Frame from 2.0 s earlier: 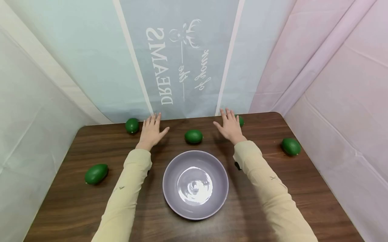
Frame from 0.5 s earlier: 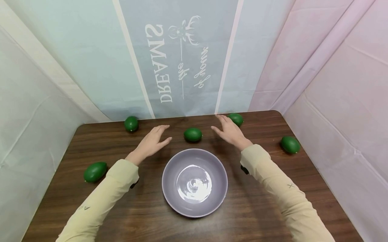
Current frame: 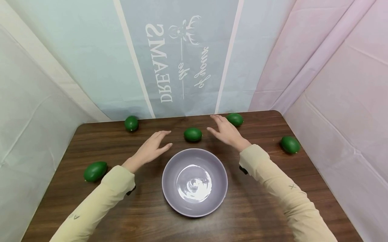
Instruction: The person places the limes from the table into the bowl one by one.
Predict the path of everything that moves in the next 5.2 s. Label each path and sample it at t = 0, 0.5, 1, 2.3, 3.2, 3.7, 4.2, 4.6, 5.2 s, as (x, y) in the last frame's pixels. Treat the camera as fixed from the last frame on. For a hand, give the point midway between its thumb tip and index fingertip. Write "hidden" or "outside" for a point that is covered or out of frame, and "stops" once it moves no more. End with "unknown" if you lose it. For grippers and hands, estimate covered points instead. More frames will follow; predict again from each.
left hand: (173, 138) (173, 145) (174, 150) (175, 160) (176, 161) unknown
right hand: (212, 122) (206, 124) (202, 126) (196, 133) (195, 134) (194, 134) (193, 135) (194, 136) (198, 136)

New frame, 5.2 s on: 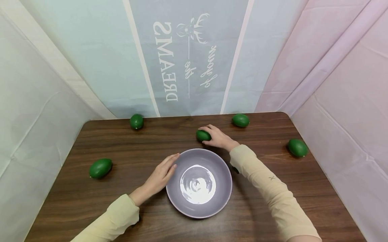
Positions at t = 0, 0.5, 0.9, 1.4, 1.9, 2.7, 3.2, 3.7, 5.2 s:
green lime: (204, 136) (209, 136) (213, 136) (218, 136) (225, 136) (235, 138) (240, 140) (245, 142) (253, 142)
right hand: (203, 136) (208, 136) (212, 137) (217, 136) (225, 137) (235, 138) (239, 140) (244, 142) (253, 142)

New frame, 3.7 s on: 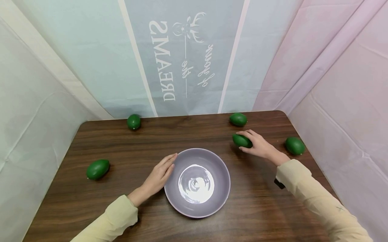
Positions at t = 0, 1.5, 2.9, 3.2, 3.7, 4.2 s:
green lime: (243, 141) (250, 141) (244, 145) (242, 147) (238, 149) (235, 151)
right hand: (242, 141) (251, 141) (244, 146) (242, 147) (238, 149) (234, 152)

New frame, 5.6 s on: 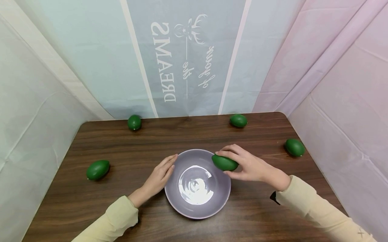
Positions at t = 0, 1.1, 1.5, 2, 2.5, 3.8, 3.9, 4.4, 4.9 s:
green lime: (225, 162) (218, 170) (215, 173) (214, 177) (212, 183) (209, 189) (209, 189) (210, 188) (211, 186)
right hand: (223, 165) (217, 174) (214, 177) (212, 182) (211, 187) (210, 194) (210, 195) (209, 193) (211, 186)

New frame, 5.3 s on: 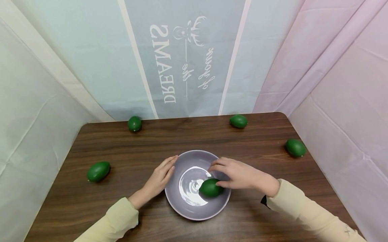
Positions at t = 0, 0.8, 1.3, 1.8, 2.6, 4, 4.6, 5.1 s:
right hand: (216, 180) (223, 172) (229, 167) (234, 164) (242, 160) (254, 154) (260, 151) (265, 149)

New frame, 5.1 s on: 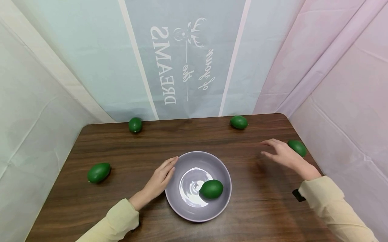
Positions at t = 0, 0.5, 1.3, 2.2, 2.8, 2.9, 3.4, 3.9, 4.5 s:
right hand: (265, 149) (272, 146) (282, 142) (293, 139) (299, 140) (300, 140) (301, 141) (300, 141) (296, 143)

